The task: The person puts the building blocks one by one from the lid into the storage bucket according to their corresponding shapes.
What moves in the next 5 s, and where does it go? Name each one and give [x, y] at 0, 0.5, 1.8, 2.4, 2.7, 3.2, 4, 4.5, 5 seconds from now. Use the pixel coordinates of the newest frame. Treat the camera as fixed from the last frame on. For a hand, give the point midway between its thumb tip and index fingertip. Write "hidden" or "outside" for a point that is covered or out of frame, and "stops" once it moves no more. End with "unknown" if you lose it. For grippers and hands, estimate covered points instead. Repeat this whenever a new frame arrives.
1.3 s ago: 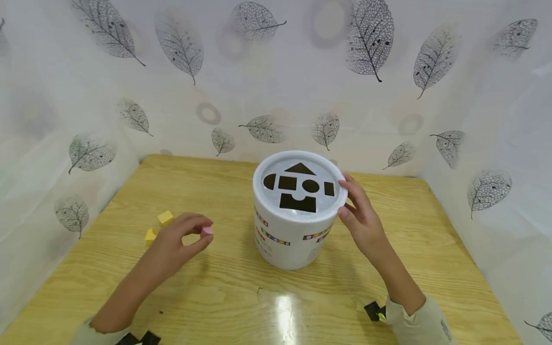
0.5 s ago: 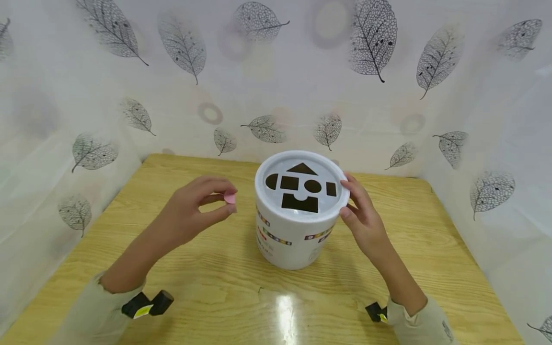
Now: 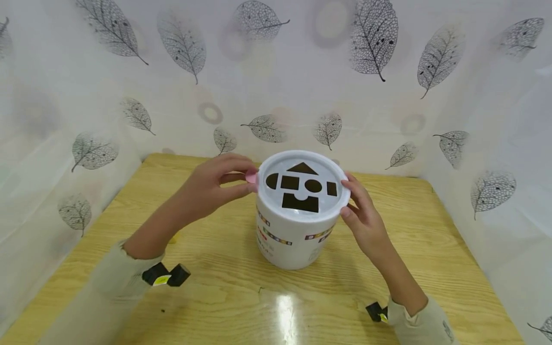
small pink block: [252, 178] [269, 175] hidden hidden hidden hidden hidden hidden hidden
left hand: [255, 183] [272, 176] [272, 175] [227, 180] [199, 191] [168, 206] [170, 219] [169, 218] [168, 209]

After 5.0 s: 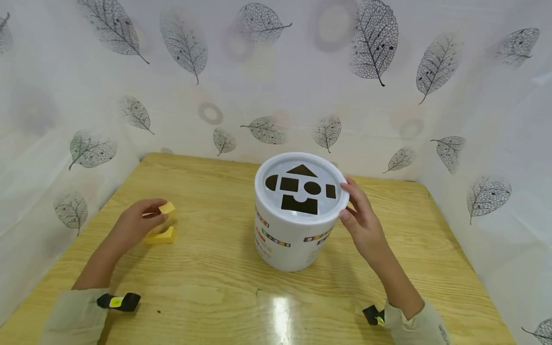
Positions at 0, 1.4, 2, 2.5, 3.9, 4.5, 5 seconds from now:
yellow cube block: [167, 209] [226, 190] [248, 176] [273, 173] hidden hidden hidden
left hand: [167, 208] [225, 189] [246, 176] [271, 173] [270, 175] [206, 194] [164, 215]

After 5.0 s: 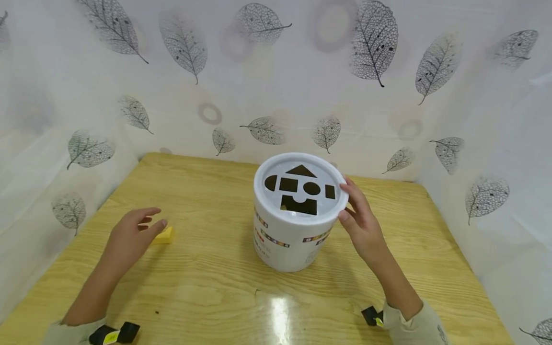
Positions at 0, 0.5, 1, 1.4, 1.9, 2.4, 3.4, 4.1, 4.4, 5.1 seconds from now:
yellow arch block: [162, 236] [159, 235] [165, 233] [167, 235] [172, 234] [176, 232] [209, 192] [270, 185] [290, 187] [302, 197]
left hand: [163, 215] [162, 230] [169, 232] [168, 231] [166, 231] [168, 229] [199, 191] [258, 181] [279, 185] [292, 195]

